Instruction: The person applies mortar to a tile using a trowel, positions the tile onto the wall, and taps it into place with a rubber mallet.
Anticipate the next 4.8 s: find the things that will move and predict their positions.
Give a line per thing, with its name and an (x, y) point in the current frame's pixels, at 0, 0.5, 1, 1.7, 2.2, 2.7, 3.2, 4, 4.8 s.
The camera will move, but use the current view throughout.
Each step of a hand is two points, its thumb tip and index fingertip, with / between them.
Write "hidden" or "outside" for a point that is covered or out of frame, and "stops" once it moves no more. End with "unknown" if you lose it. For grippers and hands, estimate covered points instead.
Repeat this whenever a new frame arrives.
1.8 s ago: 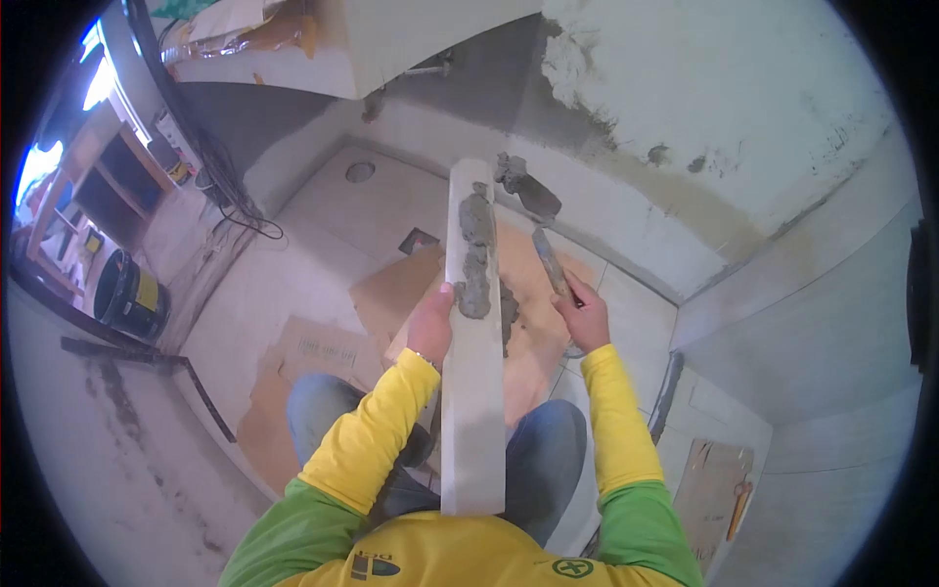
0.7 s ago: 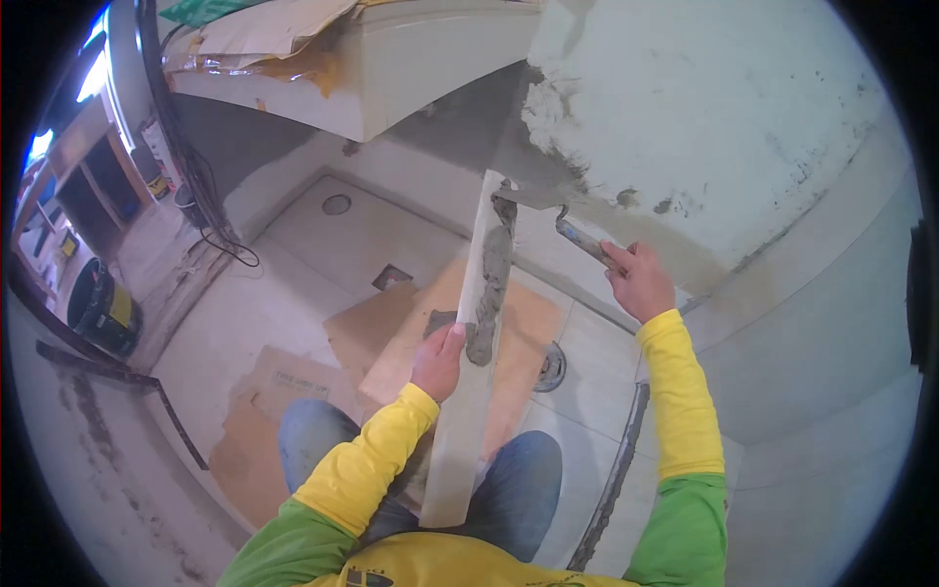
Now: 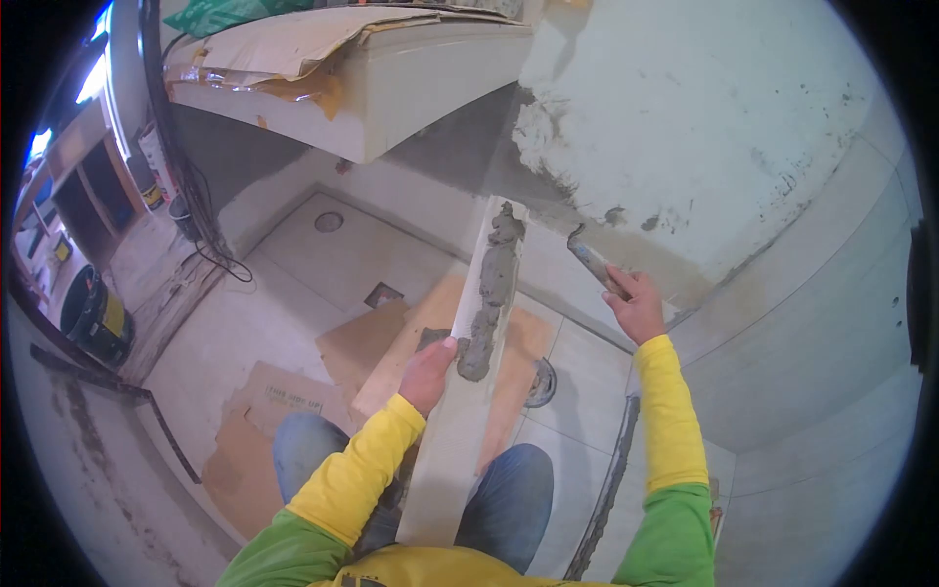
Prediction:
long narrow white tile: (469, 364) (472, 361) (432, 361) (439, 365) (463, 373) (464, 369) (467, 362) stops
pointed metal trowel: (574, 236) (555, 267) (509, 370) (506, 349) (519, 272) (559, 273) (578, 241) (587, 247) (548, 332)
left hand: (449, 338)/(462, 341) (449, 335)/(454, 338) (411, 325)/(411, 328) (416, 330)/(413, 333) (440, 344)/(445, 351) (440, 339)/(455, 346) (446, 338)/(460, 342) (445, 337)/(463, 340) (440, 317)/(459, 324)
right hand: (608, 294)/(610, 265) (562, 324)/(574, 299) (529, 388)/(527, 382) (535, 387)/(526, 377) (531, 330)/(538, 304) (563, 328)/(571, 307) (613, 285)/(613, 268) (623, 303)/(621, 283) (563, 394)/(569, 363)

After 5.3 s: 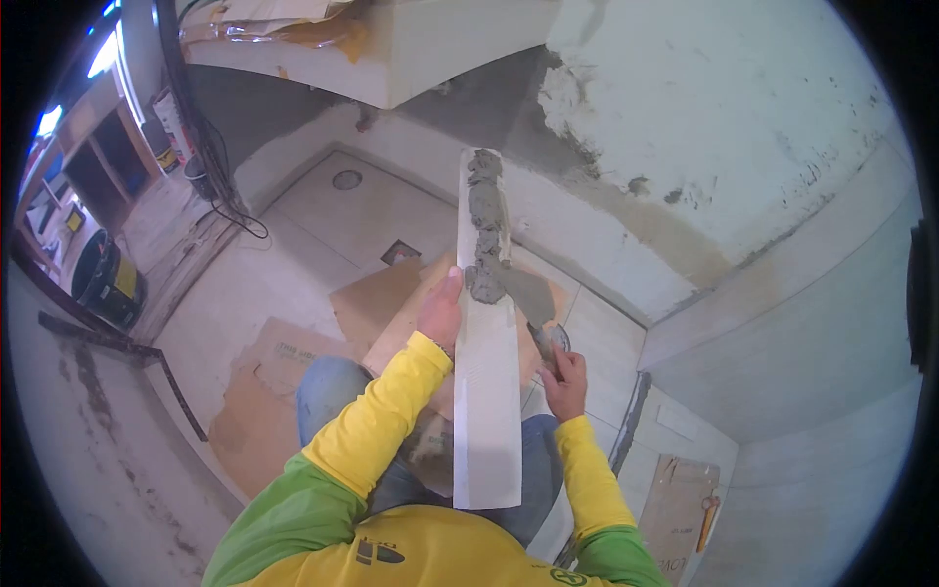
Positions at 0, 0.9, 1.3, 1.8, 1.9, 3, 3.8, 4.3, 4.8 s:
long narrow white tile: (486, 311) (502, 316) (501, 327) (429, 328) (422, 325) (436, 306) (423, 304) (409, 301) (406, 298)
pointed metal trowel: (538, 320) (584, 325) (571, 326) (530, 329) (522, 329) (509, 331) (515, 348) (490, 375) (485, 348)
left hand: (448, 266)/(469, 273) (469, 279)/(495, 276) (470, 278)/(490, 275) (396, 245)/(411, 250) (378, 243)/(390, 249) (402, 232)/(414, 236) (401, 223)/(402, 229) (378, 220)/(377, 226) (375, 222)/(372, 228)
right hand: (544, 366)/(556, 341) (534, 410)/(552, 388) (537, 406)/(552, 390) (546, 349)/(549, 343) (537, 344)/(539, 339) (521, 381)/(522, 353) (537, 374)/(537, 357) (503, 376)/(502, 382) (512, 376)/(505, 369)

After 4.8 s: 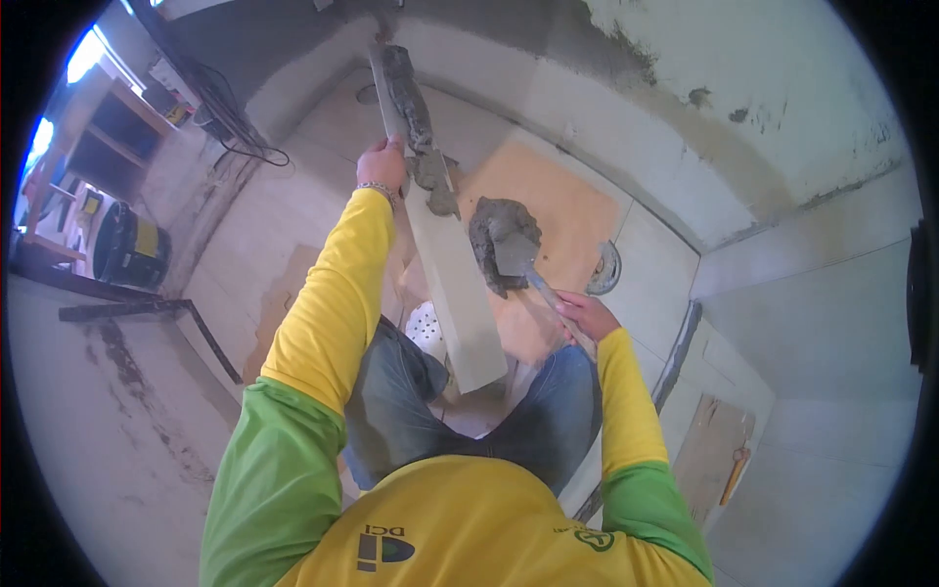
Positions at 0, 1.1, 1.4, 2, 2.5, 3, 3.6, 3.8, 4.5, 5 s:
long narrow white tile: (436, 214) (456, 223) (445, 213) (443, 216) (445, 215) (466, 223) (463, 221) (467, 218) (464, 207) (466, 199)
pointed metal trowel: (528, 270) (569, 255) (557, 267) (531, 288) (539, 259) (544, 281) (594, 279) (572, 264) (591, 175) (578, 268)
left hand: (393, 132)/(392, 138) (419, 134)/(418, 141) (404, 124)/(399, 129) (398, 126)/(395, 130) (398, 127)/(397, 135) (411, 136)/(415, 151) (413, 132)/(424, 146) (420, 132)/(427, 143) (432, 120)/(446, 122) (442, 116)/(457, 119)
right hand: (559, 304)/(551, 295) (585, 306)/(591, 280) (571, 282)/(575, 275) (544, 293)/(547, 303) (560, 290)/(551, 283) (560, 338)/(564, 304) (610, 326)/(616, 298) (608, 319)/(610, 286) (646, 240)/(646, 209) (645, 307)/(635, 271)

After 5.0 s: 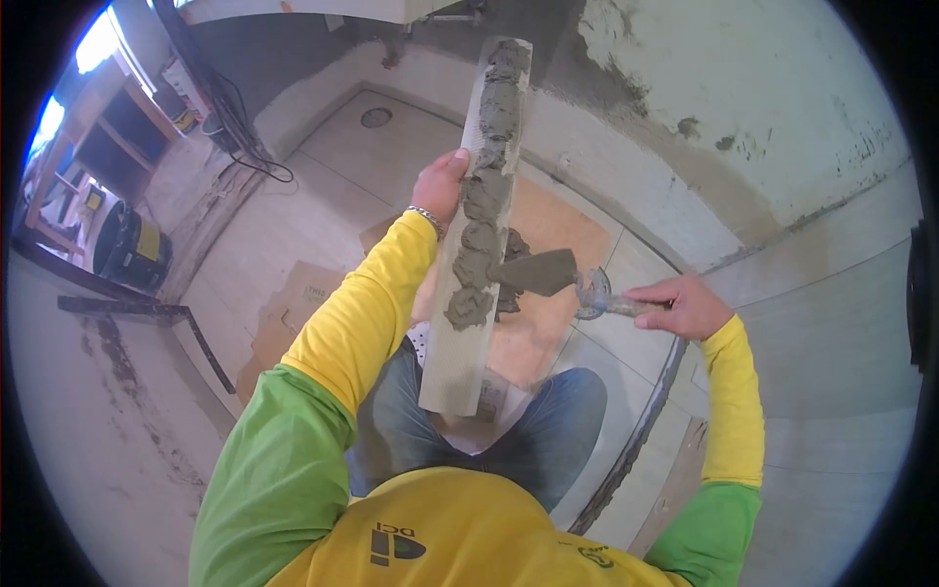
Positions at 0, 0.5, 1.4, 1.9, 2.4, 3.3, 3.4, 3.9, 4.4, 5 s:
long narrow white tile: (478, 225) (483, 239) (445, 237) (441, 233) (444, 229) (469, 239) (465, 234) (464, 224) (464, 234) (447, 235)
pointed metal trowel: (581, 288) (579, 320) (552, 256) (537, 263) (535, 267) (565, 334) (575, 322) (564, 295) (570, 323) (584, 280)
left hand: (462, 147)/(473, 150) (451, 150)/(458, 155) (407, 143)/(402, 151) (402, 146)/(398, 154) (406, 147)/(402, 155) (419, 155)/(425, 169) (417, 149)/(423, 162) (429, 139)/(432, 148) (413, 149)/(419, 154) (391, 146)/(394, 161)
right hand: (641, 322)/(631, 290) (601, 363)/(602, 334) (568, 276)/(567, 272) (557, 270)/(555, 262) (562, 291)/(556, 285) (578, 364)/(584, 339) (597, 359)/(603, 333) (618, 334)/(615, 302) (607, 365)/(602, 338) (607, 317)/(607, 300)

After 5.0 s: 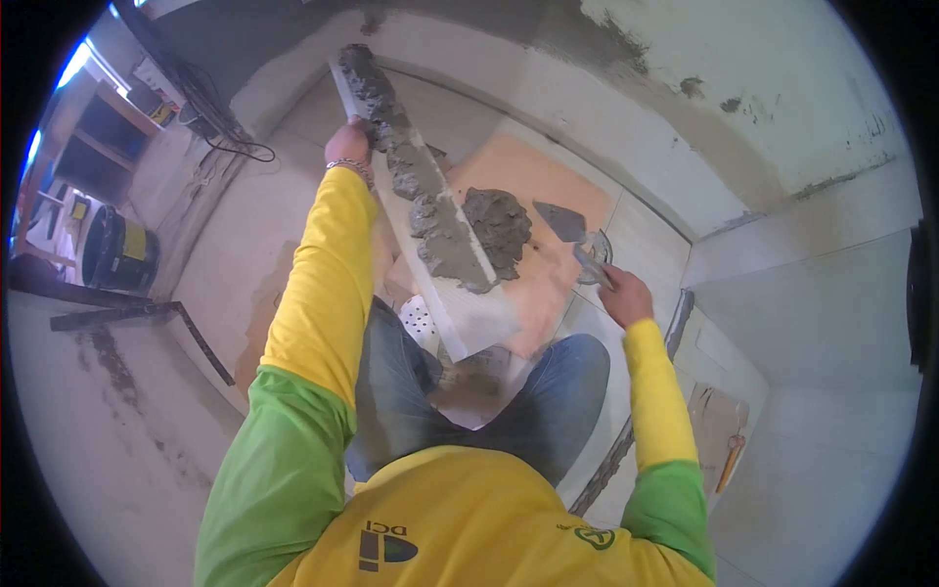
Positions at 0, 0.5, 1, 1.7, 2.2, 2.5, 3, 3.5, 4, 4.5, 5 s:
long narrow white tile: (425, 203) (408, 188) (414, 190) (438, 202) (433, 196) (428, 187) (441, 197) (442, 199) (413, 186) (403, 184) (426, 189)
pointed metal trowel: (578, 245) (522, 228) (523, 242) (552, 297) (589, 332) (570, 298) (579, 326) (589, 326) (542, 257) (533, 255) (595, 270)
left hand: (356, 114)/(363, 128) (348, 104)/(349, 111) (356, 103)/(354, 111) (373, 123)/(370, 137) (370, 119)/(370, 127) (380, 104)/(381, 114) (382, 114)/(382, 120) (375, 123)/(377, 137) (357, 102)/(356, 112) (343, 108)/(344, 116) (347, 122)/(351, 134)
right hand: (604, 285)/(604, 267) (537, 241)/(540, 237) (550, 263)/(547, 260) (568, 346)/(573, 316) (610, 366)/(614, 341) (629, 333)/(623, 304) (641, 348)/(631, 328) (602, 355)/(608, 331) (551, 270)/(557, 267) (551, 266)/(550, 260) (604, 322)/(607, 292)

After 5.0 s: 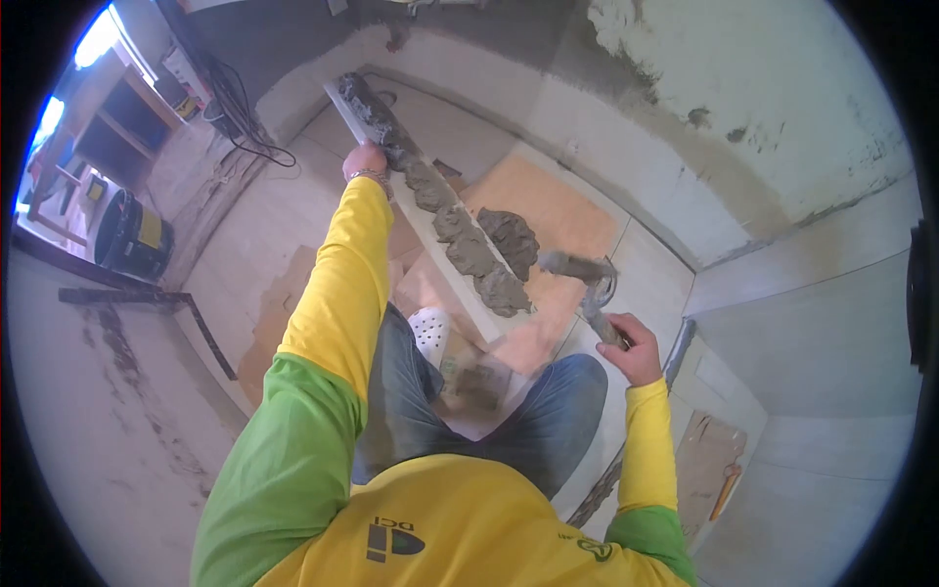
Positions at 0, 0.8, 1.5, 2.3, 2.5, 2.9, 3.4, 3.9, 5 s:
long narrow white tile: (439, 205) (457, 210) (462, 205) (447, 180) (449, 181) (452, 191) (457, 190) (505, 203) (595, 256)
pointed metal trowel: (594, 291) (600, 305) (613, 321) (615, 339) (649, 334) (610, 356) (628, 348) (697, 241) (775, 205)
left hand: (368, 136)/(371, 147) (404, 125)/(404, 142) (401, 143)/(396, 143) (392, 155)/(387, 156) (385, 144)/(382, 145) (382, 126)/(391, 133) (391, 118)/(396, 126) (480, 153)/(488, 157) (578, 230)/(593, 233)
right hand: (600, 341)/(604, 313) (622, 350)/(629, 325) (657, 380)/(659, 348) (618, 374)/(635, 357) (635, 382)/(655, 363) (630, 408)/(640, 380) (644, 407)/(654, 380) (706, 315)/(721, 287) (814, 267)/(810, 245)

